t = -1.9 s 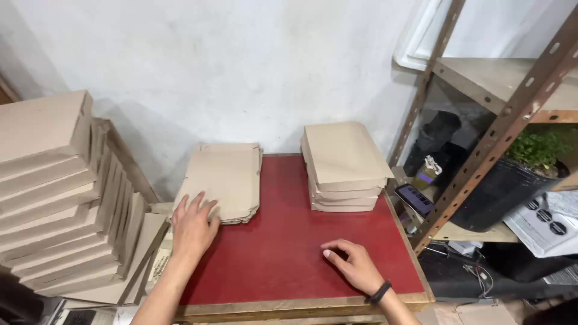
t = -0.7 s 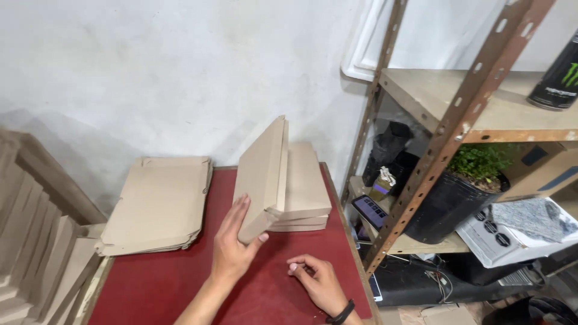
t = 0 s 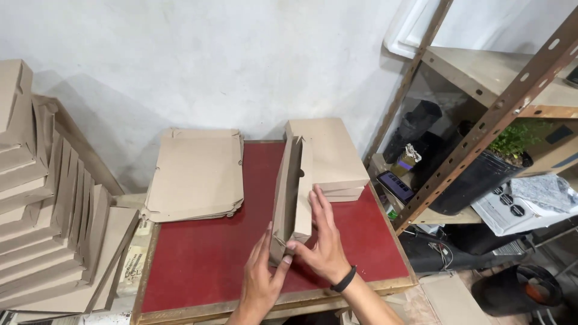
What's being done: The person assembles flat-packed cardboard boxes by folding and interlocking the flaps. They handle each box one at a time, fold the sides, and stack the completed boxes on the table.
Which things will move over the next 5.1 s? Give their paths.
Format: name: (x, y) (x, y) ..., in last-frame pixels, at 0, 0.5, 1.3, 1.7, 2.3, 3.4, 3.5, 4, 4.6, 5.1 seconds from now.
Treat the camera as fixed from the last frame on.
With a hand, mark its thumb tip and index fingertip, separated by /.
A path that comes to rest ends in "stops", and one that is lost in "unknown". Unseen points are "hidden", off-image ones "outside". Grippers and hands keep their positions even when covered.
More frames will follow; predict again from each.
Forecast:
brown cardboard box lid: (284, 199) (243, 190) (189, 191) stops
notched cardboard box tray: (303, 190) (300, 199) (290, 226) (292, 259) (303, 285) (309, 290) (308, 290) (313, 273) (315, 278) (317, 293)
left hand: (288, 257)/(270, 226) (252, 243)/(247, 237) (266, 245)/(260, 224) (279, 285)/(277, 266) (288, 250)/(290, 244) (279, 222)/(279, 223) (277, 221)/(277, 223) (252, 238)/(254, 222) (273, 224)/(277, 213) (272, 225)/(273, 224)
right hand: (287, 245)/(311, 191) (335, 229)/(333, 208) (342, 241)/(341, 229) (343, 253)/(340, 254) (310, 222)/(300, 216) (297, 227)/(298, 230) (298, 228)/(298, 231) (304, 238)/(308, 234) (288, 271)/(281, 269) (290, 226)/(284, 223)

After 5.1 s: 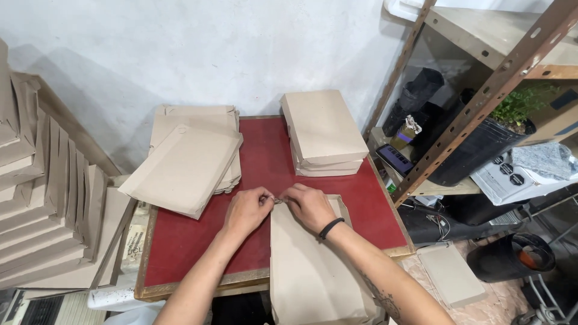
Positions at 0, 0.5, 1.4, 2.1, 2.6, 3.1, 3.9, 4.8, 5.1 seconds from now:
notched cardboard box tray: (316, 264) (310, 262) (342, 271) (327, 256) (327, 249) (325, 260) (343, 250) (323, 252) (325, 259)
left hand: (271, 200)/(271, 199) (262, 199)/(261, 196) (271, 209)/(272, 187) (271, 199)/(274, 199) (272, 199)/(273, 199) (271, 198)/(271, 199) (266, 256)/(274, 206) (283, 228)/(280, 206) (299, 255)/(300, 226)
right hand: (289, 200)/(283, 198) (291, 200)/(285, 199) (291, 227)/(277, 225) (292, 199)/(285, 195) (289, 201)/(285, 200) (290, 203)/(286, 201) (284, 242)/(283, 234) (308, 209)/(314, 189) (306, 209)/(316, 188)

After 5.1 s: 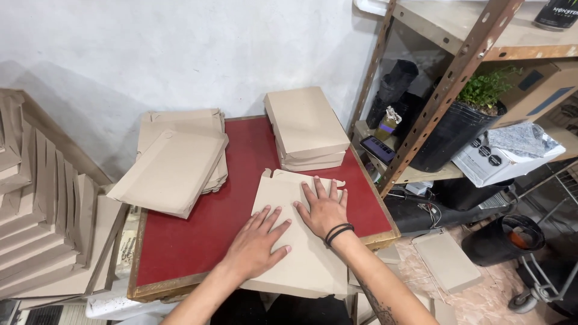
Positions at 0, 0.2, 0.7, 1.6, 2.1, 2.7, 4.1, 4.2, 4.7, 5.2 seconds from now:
brown cardboard box lid: (172, 172) (172, 172) (172, 172) (217, 160) (269, 190) (268, 202) (254, 245) (254, 246) (256, 252) (256, 254)
notched cardboard box tray: (298, 235) (300, 240) (297, 248) (284, 253) stops
left hand: (290, 247)/(290, 220) (287, 248)/(287, 221) (262, 225)/(260, 224) (219, 227)/(217, 218) (215, 233)/(219, 229) (217, 200)/(204, 172) (269, 194)/(273, 194) (273, 196)/(277, 195) (274, 201)/(274, 205) (278, 202)/(274, 206)
right hand: (296, 203)/(304, 182) (293, 209)/(300, 185) (287, 210)/(285, 189) (291, 190)/(289, 186) (321, 179)/(324, 162) (326, 216)/(329, 223) (295, 192)/(290, 190) (292, 192)/(289, 191) (292, 195)/(291, 196) (291, 200)/(293, 200)

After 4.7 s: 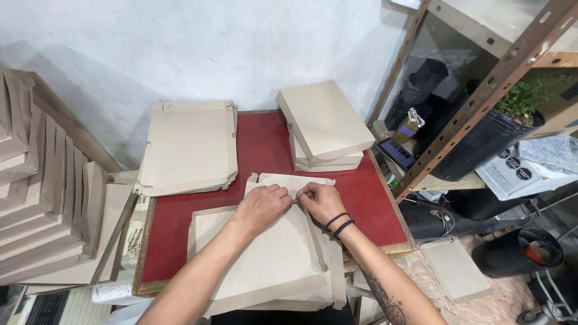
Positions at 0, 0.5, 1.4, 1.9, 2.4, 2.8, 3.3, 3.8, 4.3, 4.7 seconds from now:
brown cardboard box lid: (262, 255) (262, 256) (265, 259) (268, 252) (273, 249) (279, 263) (272, 270) (272, 270) (276, 261) (277, 261)
left hand: (283, 200)/(282, 205) (286, 202)/(282, 206) (286, 205)/(285, 209) (275, 205)/(275, 188) (228, 205)/(227, 194) (244, 202)/(251, 196) (251, 204)/(254, 202) (251, 204)/(248, 203) (241, 197)/(243, 193) (228, 207)/(233, 205)
right hand: (302, 195)/(300, 196) (300, 201)/(302, 201) (302, 199)/(303, 201) (319, 203)/(322, 202) (335, 210)/(335, 199) (291, 207)/(284, 197) (269, 198)/(272, 197) (276, 191)/(281, 195) (292, 216)/(291, 201) (292, 207)/(300, 204)

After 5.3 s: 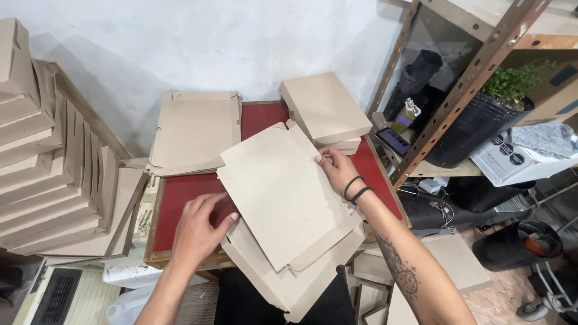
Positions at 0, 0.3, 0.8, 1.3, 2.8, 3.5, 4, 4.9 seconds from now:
brown cardboard box lid: (284, 194) (305, 192) (304, 205) (292, 217) (269, 210) (209, 141) (201, 135) (198, 131)
notched cardboard box tray: (294, 275) (283, 266) (294, 251) (299, 256) (260, 229) (195, 146) hidden hidden
left hand: (234, 218)/(225, 197) (250, 238)/(242, 217) (245, 179)/(248, 169) (248, 190)/(244, 172) (196, 212)/(223, 188) (175, 184)/(155, 161) (171, 170)/(157, 157) (309, 149)/(317, 128)
right hand: (319, 158)/(318, 157) (330, 146)/(325, 145) (301, 153)/(297, 153) (284, 175)/(282, 174) (315, 202)/(306, 198) (257, 153)/(252, 155) (265, 164)/(263, 160) (312, 179)/(307, 179)

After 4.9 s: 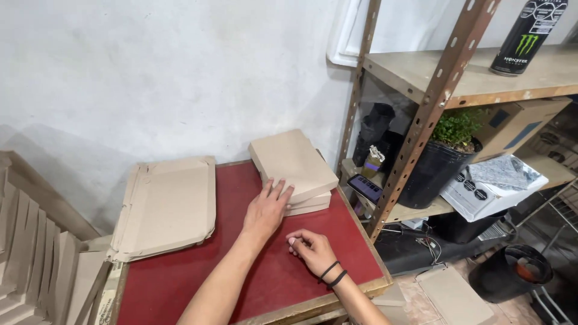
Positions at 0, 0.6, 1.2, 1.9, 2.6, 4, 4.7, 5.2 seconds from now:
brown cardboard box lid: (293, 165) (237, 198) (244, 221) (235, 216) (233, 215) (174, 228) stops
notched cardboard box tray: hidden hidden hidden (242, 223) (250, 235) (273, 268) (303, 302) (302, 306)
left hand: (286, 206)/(291, 185) (225, 254)/(212, 237) (250, 283)/(223, 237) (228, 259)/(221, 235) (222, 257)/(212, 237) (205, 259)/(193, 241) (252, 250)/(260, 242) (252, 249)/(261, 242)
right hand: (291, 239)/(286, 239) (289, 241)/(285, 237) (249, 270)/(252, 236) (236, 233)/(236, 205) (265, 235)/(256, 214) (307, 255)/(306, 248) (289, 252)/(281, 245) (271, 250)/(267, 248)

